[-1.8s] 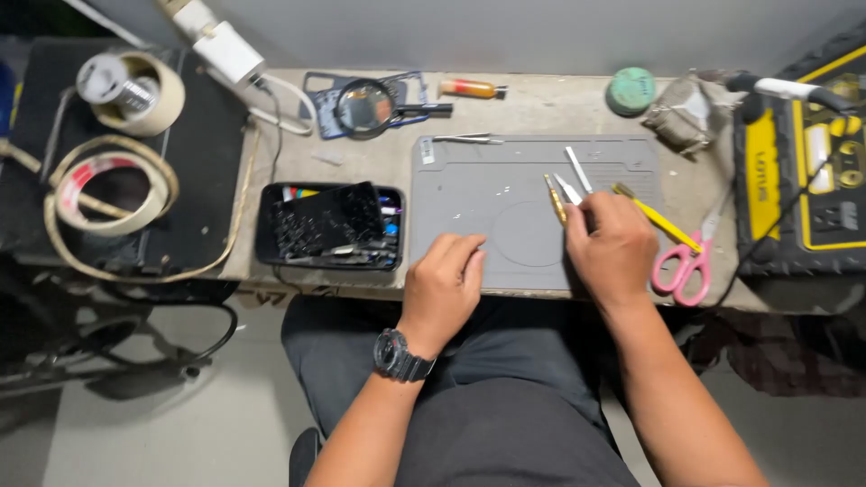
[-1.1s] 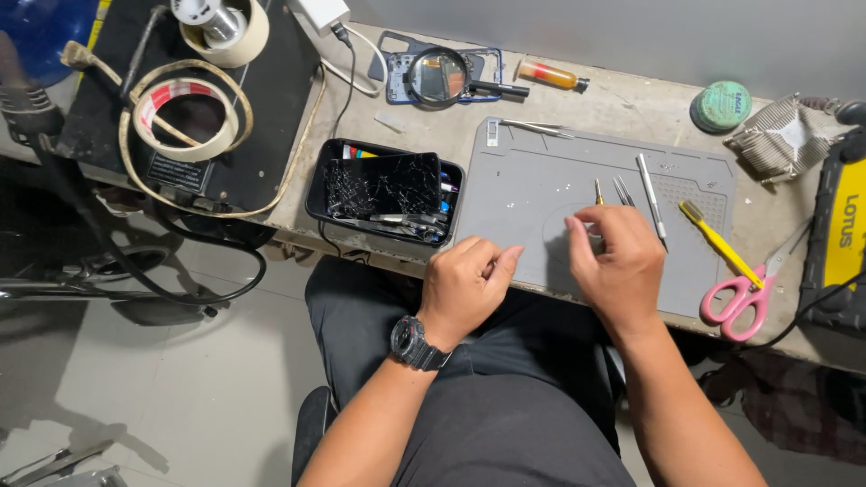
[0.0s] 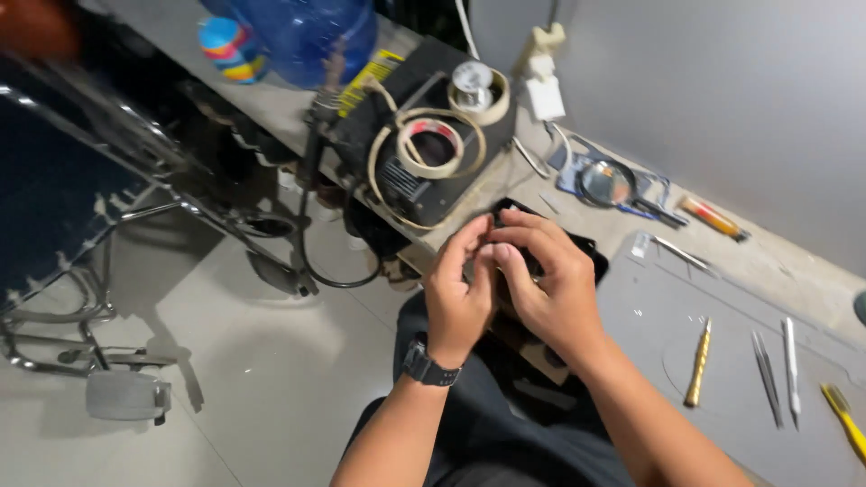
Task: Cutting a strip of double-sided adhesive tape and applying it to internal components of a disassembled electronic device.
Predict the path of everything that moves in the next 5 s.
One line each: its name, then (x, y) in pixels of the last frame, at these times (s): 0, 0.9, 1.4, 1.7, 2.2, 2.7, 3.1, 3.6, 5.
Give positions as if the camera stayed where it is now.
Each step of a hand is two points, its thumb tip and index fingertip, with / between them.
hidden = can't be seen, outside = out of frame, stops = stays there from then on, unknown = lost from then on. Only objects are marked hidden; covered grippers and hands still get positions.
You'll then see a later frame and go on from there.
tape roll with red and white core: (430, 147) (450, 187) (577, 294) (574, 300) (588, 308) (612, 324) (703, 373) (697, 365) (670, 356)
gold precision screwdriver: (700, 363) (700, 363) (700, 363) (638, 306) (635, 304) (642, 309) (821, 412) (810, 409) (810, 409)
left hand: (484, 248)/(485, 215) (447, 232)/(451, 203) (587, 326)/(583, 332) (584, 333)/(581, 336) (599, 340)/(595, 343) (620, 359)/(616, 362) (688, 406)/(686, 398) (684, 400)/(691, 395) (669, 396)/(682, 360)
right hand: (497, 247)/(490, 234) (457, 226)/(447, 225) (627, 338)/(625, 328) (612, 332)/(602, 327) (596, 335)/(604, 331) (616, 342)/(630, 337) (797, 436)/(823, 428) (722, 409)/(721, 404) (711, 389)/(705, 391)

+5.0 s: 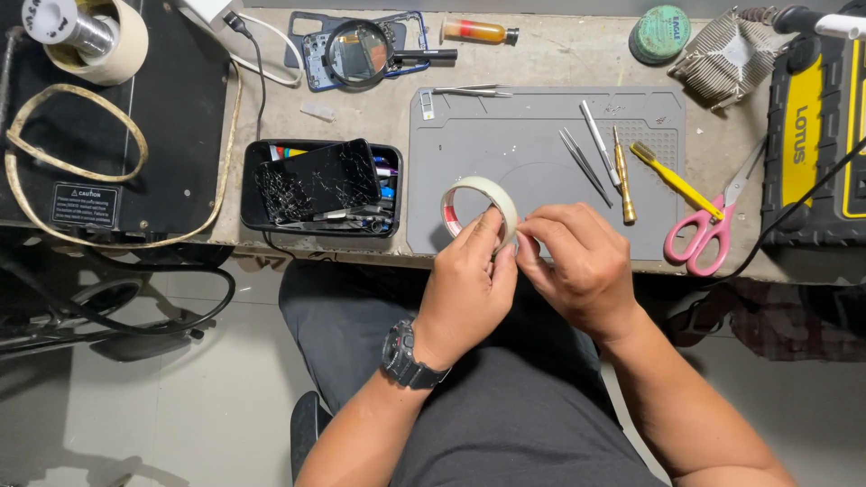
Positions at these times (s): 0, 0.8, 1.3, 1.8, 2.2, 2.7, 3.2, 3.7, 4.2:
tape roll with red and white core: (479, 214) (514, 220) (510, 234) (510, 237) (512, 233) (503, 221) (486, 221) (496, 225) (502, 229)
left hand: (507, 244)/(502, 204) (509, 239)/(520, 227) (490, 263)/(517, 224) (503, 252)/(523, 223) (505, 246)/(520, 225) (505, 246)/(512, 207) (510, 259)/(507, 209) (504, 259)/(522, 225) (493, 247)/(518, 220)
right hand: (525, 224)/(521, 229) (543, 221)/(540, 215) (532, 218)/(525, 199) (531, 215)/(521, 199) (534, 214)/(526, 201) (544, 222)/(537, 212) (534, 229)/(528, 233) (529, 245)/(537, 255) (560, 227)/(553, 232)

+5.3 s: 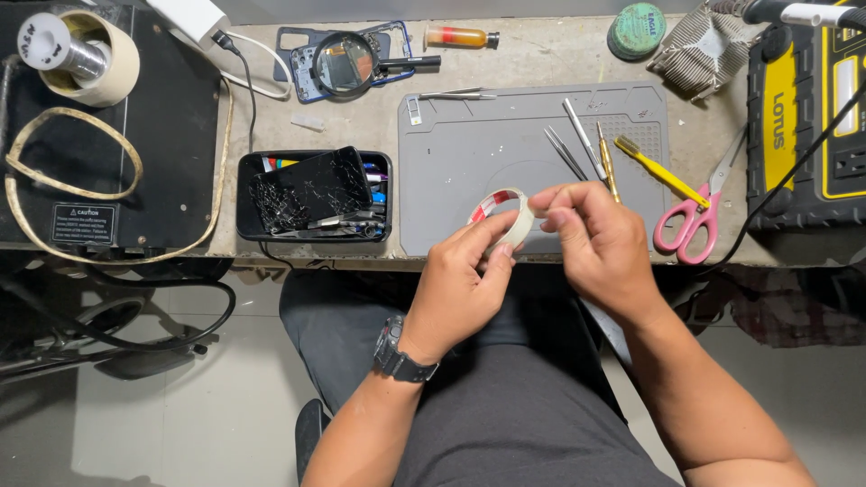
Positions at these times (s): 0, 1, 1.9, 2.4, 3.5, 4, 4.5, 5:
tape roll with red and white core: (501, 222) (521, 211) (540, 217) (554, 228) (567, 231) (583, 232) (582, 228) (526, 222)
pink-handled scissors: (701, 210) (701, 210) (701, 210) (702, 202) (749, 282) (782, 295) (813, 275) (637, 238)
left hand: (503, 245)/(518, 211) (522, 226)/(531, 204) (533, 219)/(544, 218) (543, 215)/(553, 214) (552, 216)/(560, 212) (563, 215)/(572, 218) (560, 214)/(568, 211) (517, 195)/(523, 193)
right hand: (557, 204)/(554, 218) (541, 212)/(542, 216) (665, 214)/(670, 211) (646, 250)/(664, 248) (730, 300)/(752, 313) (754, 320)/(774, 333) (788, 329)/(803, 342) (677, 257)/(636, 289)

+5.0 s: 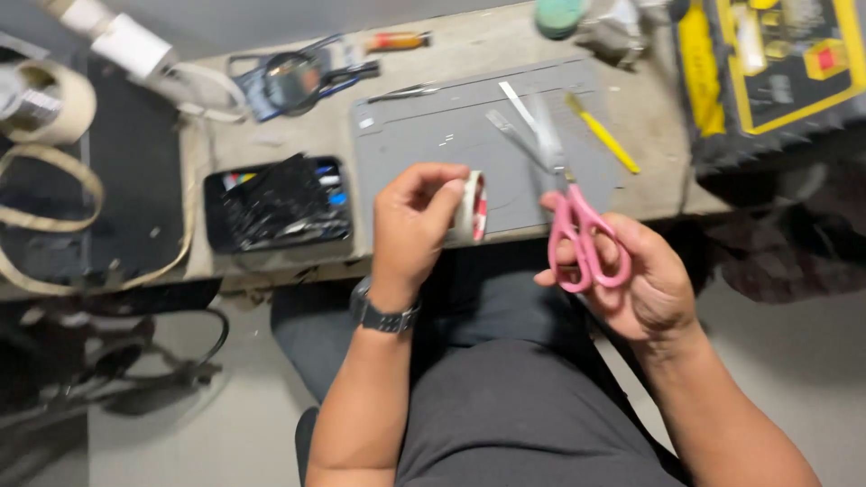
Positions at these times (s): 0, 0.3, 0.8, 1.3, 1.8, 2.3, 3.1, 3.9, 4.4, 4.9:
tape roll with red and white core: (472, 206) (437, 213) (418, 217) (411, 220) (418, 226) (422, 222) (471, 186) (520, 192) (558, 190) (644, 140)
pink-handled scissors: (574, 206) (530, 218) (529, 232) (529, 205) (497, 201) (498, 200) (648, 185) (648, 195) (641, 194) (665, 190)
left hand: (460, 181)/(465, 179) (430, 185)/(435, 180) (415, 182)/(422, 179) (415, 186)/(420, 187) (426, 193)/(429, 194) (430, 188)/(434, 189) (439, 177)/(439, 169) (474, 172)/(477, 135) (524, 146)/(535, 141) (580, 80)/(606, 95)
right hand: (614, 218)/(580, 253) (558, 248)/(533, 188) (536, 271)/(519, 215) (563, 247)/(523, 195) (528, 225)/(489, 190) (531, 219)/(490, 190) (611, 223)/(664, 187) (623, 218)/(657, 207) (617, 224)/(654, 199) (633, 217)/(680, 188)

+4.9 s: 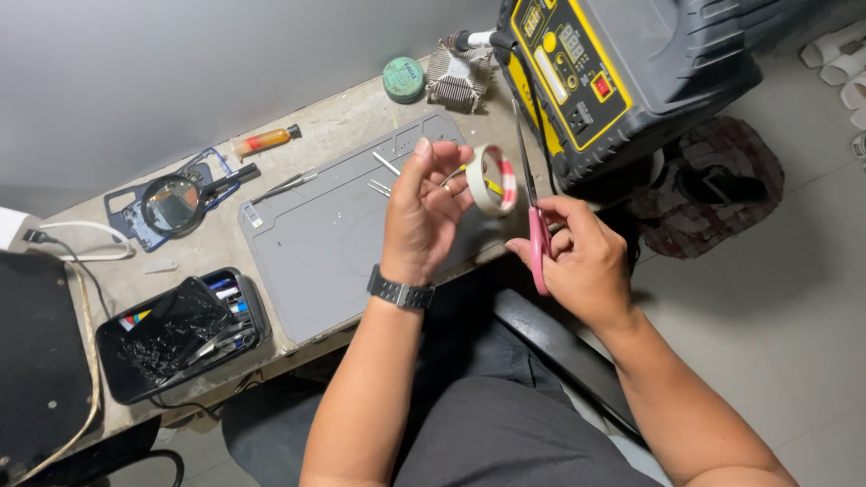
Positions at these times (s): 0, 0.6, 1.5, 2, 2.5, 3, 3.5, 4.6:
tape roll with red and white core: (492, 180) (510, 151) (502, 163) stops
pink-handled scissors: (533, 211) (537, 203) (380, 217) (302, 242) (303, 233) (315, 225) (313, 222) (348, 212)
small strip of clear tape: hidden hidden (293, 280) (273, 294) (287, 283) (297, 279) (300, 277) (339, 261)
left hand: (423, 144)/(454, 148) (458, 105)/(483, 119) (291, 284)/(288, 285) (262, 301)/(270, 298) (274, 278)/(293, 273) (279, 275)/(290, 276) (285, 270)/(295, 274) (331, 265)/(329, 247)
right hand: (517, 241)/(544, 206) (524, 233)/(548, 202) (363, 277)/(366, 221) (300, 300)/(295, 241) (287, 286)/(293, 224) (295, 268)/(305, 213) (293, 271)/(305, 215) (341, 263)/(336, 203)

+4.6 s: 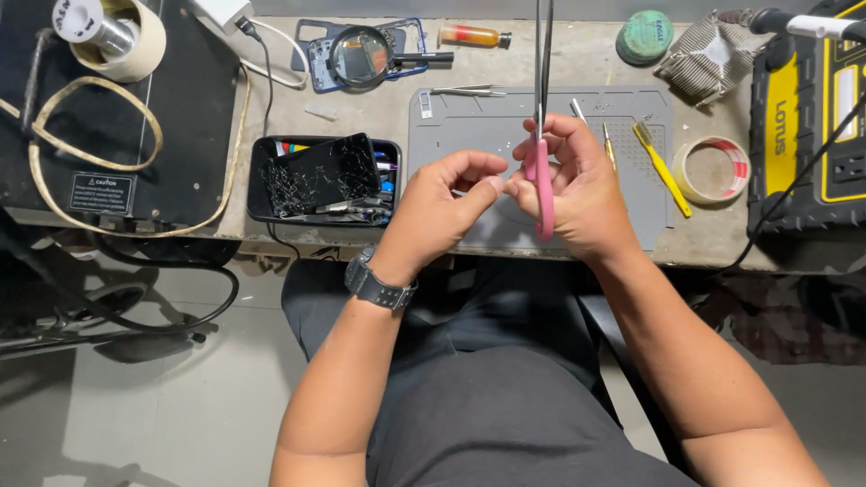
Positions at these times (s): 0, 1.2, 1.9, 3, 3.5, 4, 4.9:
pink-handled scissors: (541, 139) (541, 226) (536, 207) stops
small strip of clear tape: (505, 183) (506, 157) (509, 156) stops
left hand: (499, 183)/(503, 164) (493, 163)/(495, 165) (497, 155)/(501, 155) stops
right hand: (506, 185)/(532, 124) (532, 274)/(528, 215) (527, 245)/(527, 199) (517, 248)/(537, 191) stops

